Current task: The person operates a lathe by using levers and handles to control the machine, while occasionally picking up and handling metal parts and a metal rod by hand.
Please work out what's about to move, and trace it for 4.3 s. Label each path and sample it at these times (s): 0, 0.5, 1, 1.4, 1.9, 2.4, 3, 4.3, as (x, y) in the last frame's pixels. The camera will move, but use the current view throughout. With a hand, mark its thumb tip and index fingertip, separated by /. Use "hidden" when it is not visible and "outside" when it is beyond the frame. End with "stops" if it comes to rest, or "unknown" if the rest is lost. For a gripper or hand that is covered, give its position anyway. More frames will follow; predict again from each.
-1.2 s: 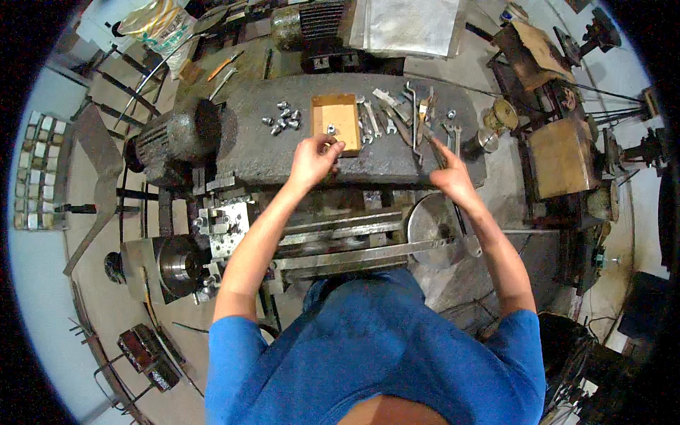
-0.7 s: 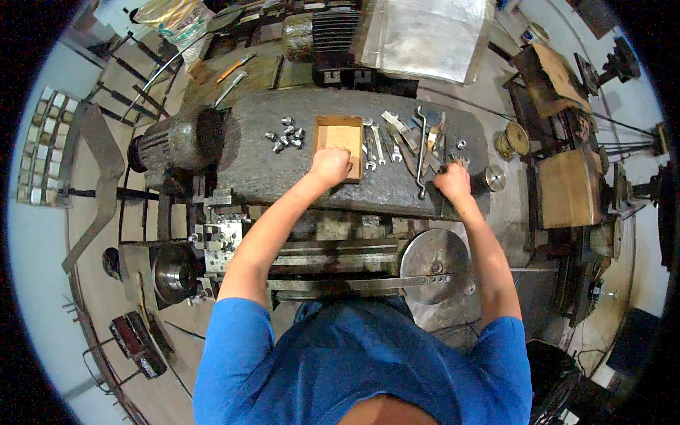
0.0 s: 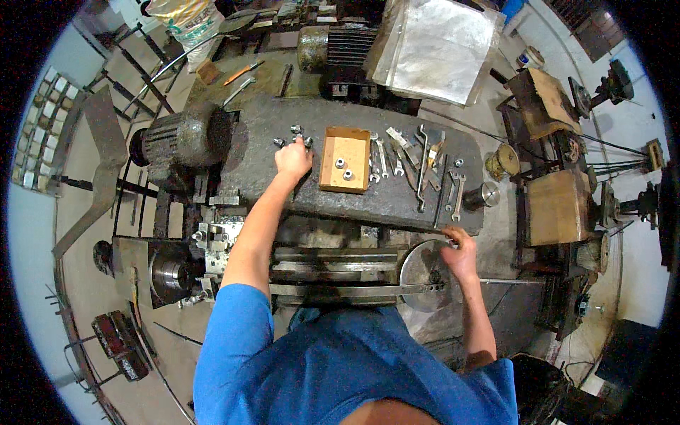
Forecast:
small metal nut blank: (300, 146) (299, 196) (230, 257) (184, 302) (191, 279) hidden hidden hidden
long steel collet lever: (154, 367) (154, 367) (154, 367) (154, 367) (157, 355) (155, 342) (128, 330) (126, 348)
left hand: (311, 154)/(298, 146) (310, 197)/(301, 180) (270, 311)/(260, 291) (174, 348)/(160, 336) (166, 379)/(160, 375) (166, 368)/(164, 366) (133, 355)/(130, 353) (146, 325)/(144, 320)
right hand: (446, 249)/(446, 231) (398, 251)/(382, 233) (285, 315)/(266, 315) (205, 305)/(195, 295) (199, 277)/(199, 266) (187, 273)/(193, 264) (197, 265)/(203, 258) (377, 339)/(379, 338)

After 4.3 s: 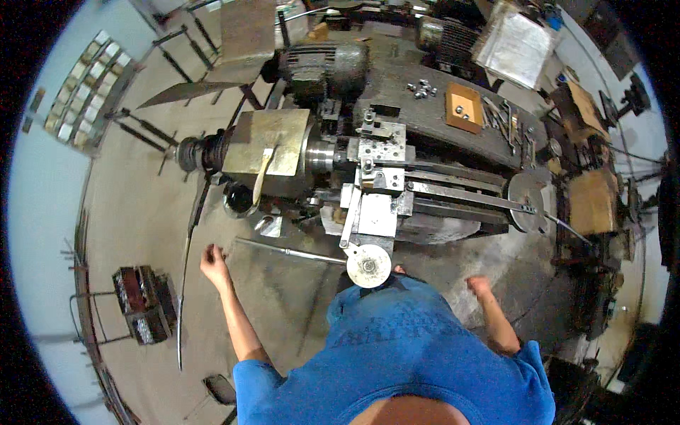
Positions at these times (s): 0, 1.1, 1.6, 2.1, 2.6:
wooden-handled brush: (265, 172) (337, 175) (265, 154) (258, 163) (258, 163)
lathe tool carriage: (381, 154) (381, 154) (381, 154) (381, 154) (367, 159)
left hand: (220, 244)/(216, 240) (338, 185)/(337, 176) (275, 168)/(269, 159) (236, 235)/(229, 226) (251, 235)/(255, 240)
right hand: (467, 283)/(467, 283) (464, 283)/(464, 280) (524, 250)/(524, 243) (550, 231)/(555, 220) (542, 263)/(547, 257)

